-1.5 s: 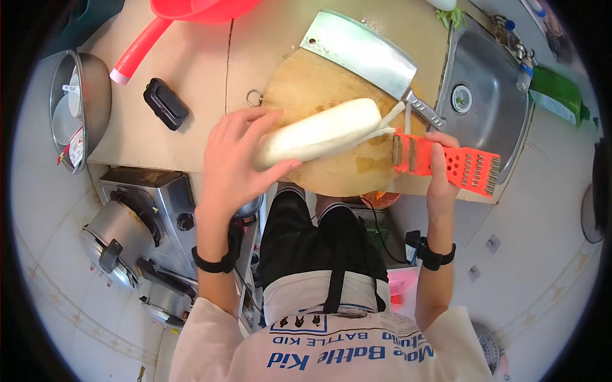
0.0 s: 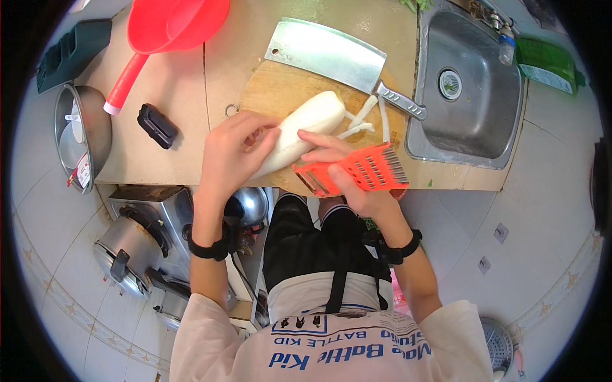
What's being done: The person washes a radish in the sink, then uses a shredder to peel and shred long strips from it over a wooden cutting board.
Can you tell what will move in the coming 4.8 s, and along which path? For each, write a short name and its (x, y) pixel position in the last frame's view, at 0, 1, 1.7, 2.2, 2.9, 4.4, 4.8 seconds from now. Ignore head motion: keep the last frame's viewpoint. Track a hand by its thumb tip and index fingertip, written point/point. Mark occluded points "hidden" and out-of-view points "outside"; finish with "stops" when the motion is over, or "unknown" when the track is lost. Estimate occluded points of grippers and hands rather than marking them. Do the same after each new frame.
white radish: (299, 132) (290, 129) (282, 137) (286, 133) (292, 134) (288, 136) (296, 132)
orange shredder and peeler: (354, 172) (345, 153) (299, 144) (311, 141) (447, 133) (343, 192) (343, 185)
thin strip of radish peel: (263, 132) (259, 108) stops
thin strip of radish peel: hidden hidden hidden hidden hidden (215, 135) (259, 96)
left hand: (272, 133)/(273, 123) (257, 174)/(244, 142) (262, 179)/(248, 149) (261, 179)/(246, 148) (255, 173)/(245, 142) (227, 124)/(230, 120) (269, 129)/(270, 116)
right hand: (330, 169)/(307, 162) (325, 141)/(314, 136) (267, 146)/(268, 138) (281, 140)/(279, 135) (426, 116)/(424, 113) (311, 184)/(307, 181) (316, 180)/(310, 180)

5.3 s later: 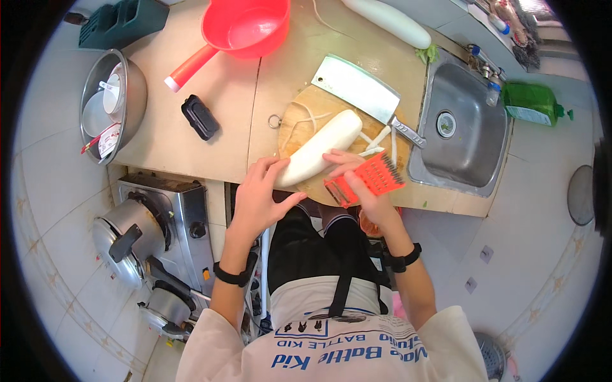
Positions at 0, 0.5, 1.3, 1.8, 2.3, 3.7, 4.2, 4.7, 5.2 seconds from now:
white radish: (320, 149) (322, 152) (328, 160) (327, 165) (324, 169) (323, 171) (322, 164) (322, 165) (322, 169)
orange shredder and peeler: (364, 180) (376, 161) (349, 171) (386, 156) (441, 148) (395, 163) (344, 175) (345, 177) (400, 148)
left hand: (298, 190)/(286, 161) (307, 192)/(299, 161) (309, 196)/(299, 171) (308, 196)/(299, 169) (301, 204)/(294, 175) (303, 204)/(290, 180) (302, 205)/(291, 187) (302, 206)/(296, 193) (298, 206)/(296, 189)
right hand: (347, 175)/(336, 178) (368, 150)/(352, 155) (322, 174)/(322, 166) (366, 154)/(367, 146) (422, 136)/(419, 132) (415, 151)/(379, 140) (327, 171)/(325, 167) (324, 178)/(325, 172) (384, 141)/(384, 137)

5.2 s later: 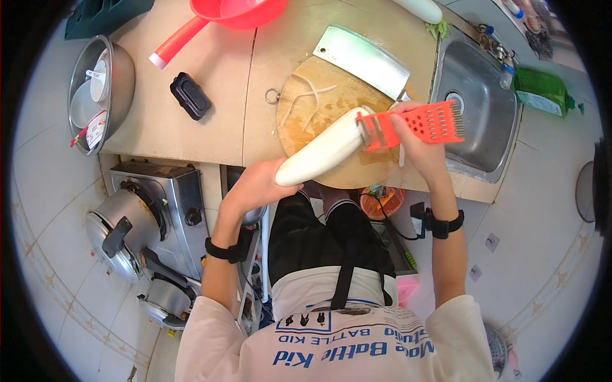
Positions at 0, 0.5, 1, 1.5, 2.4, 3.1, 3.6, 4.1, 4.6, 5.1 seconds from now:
orange shredder and peeler: (411, 127) (419, 161) (395, 172) (393, 167) (418, 159) (339, 146) (408, 122) (418, 158) (385, 159) (401, 167)
right hand: (394, 119)/(394, 115) (414, 150)/(396, 144) (389, 166)/(366, 143) (387, 157)/(371, 143) (416, 141)/(393, 145) (313, 147)/(316, 141) (386, 117)/(389, 112) (415, 147)/(390, 132) (367, 154)/(352, 130) (399, 151)/(376, 145)

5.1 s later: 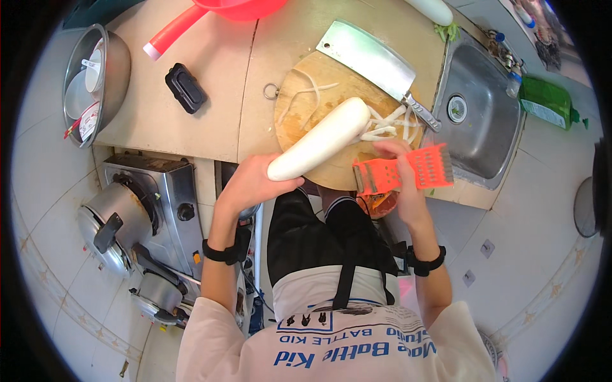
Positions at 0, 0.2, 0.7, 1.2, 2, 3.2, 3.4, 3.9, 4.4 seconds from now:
white radish: (321, 140) (321, 140) (327, 138) (320, 144) (319, 137) (326, 152) (320, 151) (285, 177) (321, 150)
orange shredder and peeler: (403, 171) (402, 172) (354, 160) (391, 136) (423, 112) (426, 153) (394, 152) (340, 149) (403, 131)
right hand: (402, 154)/(377, 146) (400, 157)/(375, 158) (326, 156)/(326, 150) (369, 128)/(369, 125) (412, 100)/(411, 98) (434, 137)/(397, 129) (405, 136)/(378, 138) (307, 157)/(309, 146) (382, 125)/(384, 120)

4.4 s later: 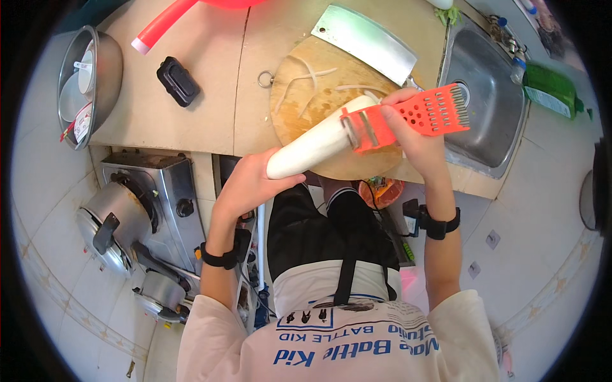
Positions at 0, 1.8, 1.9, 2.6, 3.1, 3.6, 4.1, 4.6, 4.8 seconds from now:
white radish: (320, 139) (320, 132) (321, 133) (327, 117) (316, 132) (320, 125) (317, 126) (324, 123) (323, 123)
orange shredder and peeler: (406, 117) (436, 148) (429, 145) (336, 140) (414, 107) (448, 120) (352, 178) (413, 159) (419, 180)
left hand: (301, 180)/(293, 161) (299, 174)/(286, 152) (300, 173)/(286, 151) (300, 169)/(280, 149) (296, 166)/(280, 150) (299, 162)/(283, 145) (298, 164)/(283, 148) (298, 162)/(288, 143) (300, 163)/(288, 144)
right hand: (383, 111)/(386, 106) (440, 128)/(406, 120) (441, 127)/(406, 121) (299, 144)/(300, 135) (396, 93)/(396, 91) (453, 102)/(436, 99) (330, 172)/(312, 142) (422, 144)/(394, 128) (425, 166)/(396, 150)

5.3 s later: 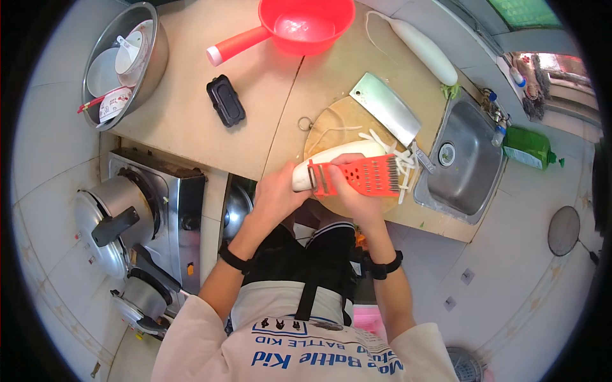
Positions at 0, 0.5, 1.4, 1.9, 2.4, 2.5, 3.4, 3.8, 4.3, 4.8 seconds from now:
orange shredder and peeler: (354, 178) (344, 167) (432, 179) (446, 198) (426, 207) (404, 206) (421, 210) (399, 171) (407, 155) (431, 178)
left hand: (312, 189)/(298, 172) (312, 188)/(297, 171) (306, 186)/(294, 171) (308, 194)/(297, 167) (309, 193)/(305, 164) (313, 192)/(311, 162) (303, 191)/(299, 163) stops
right hand: (335, 168)/(337, 162) (322, 165)/(324, 159) (421, 166)/(422, 164) (451, 187)/(439, 181) (441, 196)/(416, 173) (416, 196)/(390, 172) (426, 197)/(412, 184) (399, 155)/(386, 151) (395, 143)/(393, 140) (430, 160)/(427, 158)

